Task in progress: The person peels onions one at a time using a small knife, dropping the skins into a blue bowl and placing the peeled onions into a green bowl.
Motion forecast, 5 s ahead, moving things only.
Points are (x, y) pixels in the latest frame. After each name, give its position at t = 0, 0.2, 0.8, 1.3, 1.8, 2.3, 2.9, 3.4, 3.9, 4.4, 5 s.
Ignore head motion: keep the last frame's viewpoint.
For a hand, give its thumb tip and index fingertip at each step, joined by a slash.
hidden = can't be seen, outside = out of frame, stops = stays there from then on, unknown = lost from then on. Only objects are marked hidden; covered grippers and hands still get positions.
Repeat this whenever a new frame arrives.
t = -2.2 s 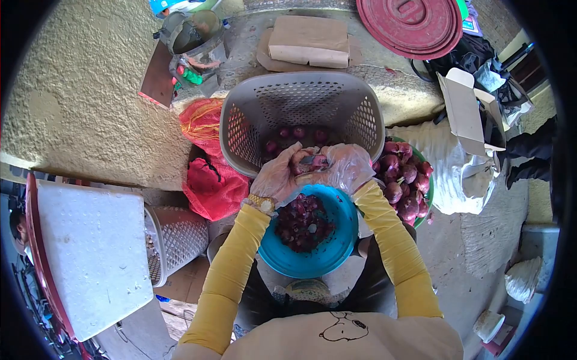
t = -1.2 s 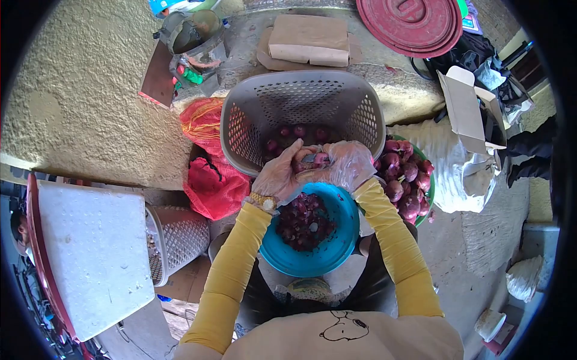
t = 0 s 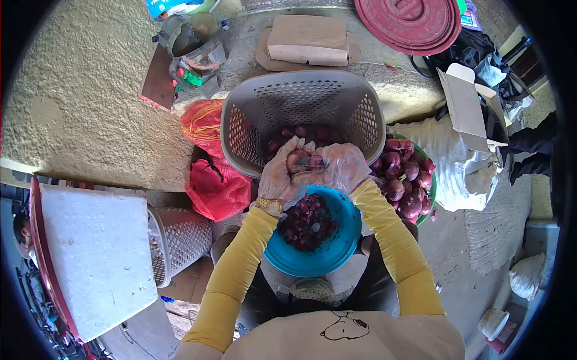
red onion: (298, 161) (296, 158) (289, 162) (297, 165) (293, 159) (290, 161) (292, 163) (291, 164) (283, 163) (288, 161) (289, 162)
small knife with pink handle: (317, 163) (316, 161) (309, 162) (316, 164) (314, 158) (311, 161) (312, 163) (314, 161) (305, 160) stops
left hand: (292, 141)/(300, 143) (282, 138)/(291, 138) (278, 139)/(287, 150) (291, 139)/(304, 149) (279, 133)/(290, 146) (272, 140)/(286, 149) (279, 137)/(289, 150) (271, 127)/(290, 145) (254, 140)/(281, 149) (266, 135)/(285, 148) (268, 133)/(288, 147)
right hand: (305, 182)/(316, 162) (301, 177)/(318, 162) (290, 182)/(310, 167) (302, 184)/(320, 164) (295, 177)/(313, 165) (291, 179)/(312, 163) (295, 184)/(315, 165) (297, 180)/(314, 170) (285, 173)/(305, 171) (288, 181)/(310, 168) (289, 177)/(311, 170)

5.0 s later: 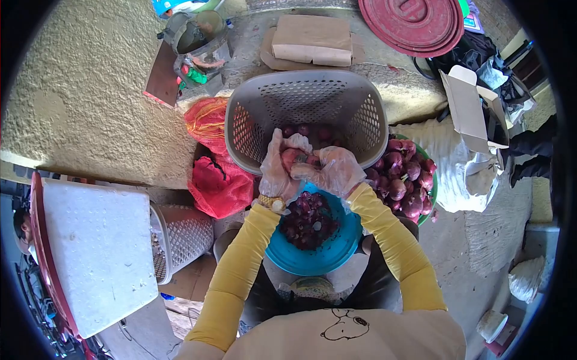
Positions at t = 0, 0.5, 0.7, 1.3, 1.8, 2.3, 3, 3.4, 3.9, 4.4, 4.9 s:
red onion: (294, 159) (292, 158) (292, 159) (284, 157) (280, 142) (278, 138) (286, 129) (259, 126) (249, 139) (259, 152) (268, 149)
small knife with pink handle: (313, 159) (313, 155) (312, 161) (312, 165) (316, 186) (337, 142) (338, 140) (335, 176) (329, 227) (334, 222) (330, 154)
left hand: (273, 131)/(293, 144) (269, 128)/(293, 141) (273, 131)/(293, 145) (255, 134)/(278, 138) (261, 123)/(278, 123) (256, 124)/(281, 123) (292, 138)/(283, 112) (265, 133)/(257, 112) (253, 146)/(250, 122) (270, 169)/(259, 131) (282, 165)/(276, 129)
right hand: (293, 174)/(315, 168) (293, 169)/(312, 166) (292, 173)/(313, 166) (292, 182)/(306, 172) (309, 209)/(319, 187) (329, 129)/(325, 133) (335, 125)/(326, 125) (334, 162)/(319, 157) (320, 217)/(310, 211) (318, 215)/(318, 216) (325, 139)/(314, 137)

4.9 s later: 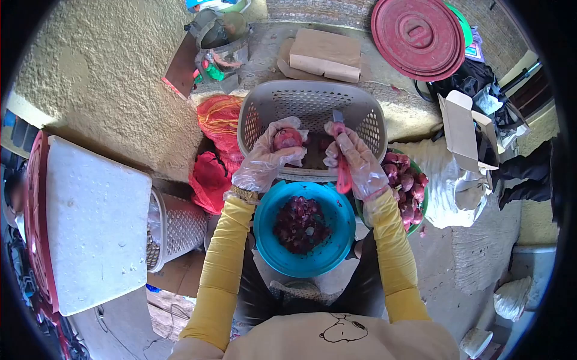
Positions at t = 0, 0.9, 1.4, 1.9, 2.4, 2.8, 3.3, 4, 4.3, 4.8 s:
red onion: (288, 140) (311, 152) stops
small knife with pink handle: (341, 150) (333, 151) (334, 154) (334, 156) (332, 160) (335, 155) (333, 158) (335, 154) (335, 156) (330, 165)
left hand: (300, 154)/(295, 124) (299, 128)/(321, 140) (305, 128)/(325, 143) (307, 130)/(324, 145) (306, 130)/(324, 145) (309, 134)/(324, 146) (309, 135)/(325, 150) (305, 129)/(326, 147) (306, 131)/(327, 149) (304, 131)/(322, 145)
right hand: (338, 137)/(328, 135) (314, 169)/(327, 150) (316, 170)/(323, 153) (315, 168)/(325, 155) (315, 170)/(325, 160) (315, 170)/(328, 156) (315, 167)/(323, 160) (313, 171)/(328, 152) (314, 173)/(322, 154) (311, 179)/(326, 164)

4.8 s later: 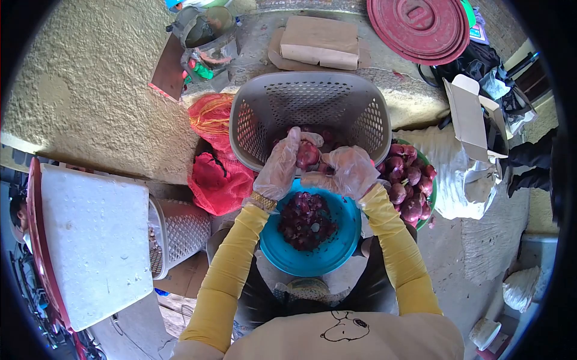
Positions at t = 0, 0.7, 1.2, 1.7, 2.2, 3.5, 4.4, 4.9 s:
red onion: (307, 154) (313, 153) (312, 152) (301, 150) (309, 156) (295, 150) (306, 159) (305, 160)
small knife with pink handle: (327, 167) (333, 154) (328, 160) (322, 177) (329, 158) (317, 187) (331, 155) (330, 157)
left hand: (295, 133)/(317, 145) (302, 137)/(323, 138) (298, 135)/(319, 140) (286, 128)/(309, 134) (297, 132)/(320, 146) (281, 126)/(303, 137) (297, 134)/(320, 149) (296, 133)/(321, 149)
right hand: (306, 185)/(323, 166) (316, 170)/(333, 148) (309, 173)/(325, 158) (308, 199)/(322, 174) (317, 171)/(333, 155) (305, 204)/(324, 188) (311, 174)/(333, 156) (308, 175)/(325, 157)

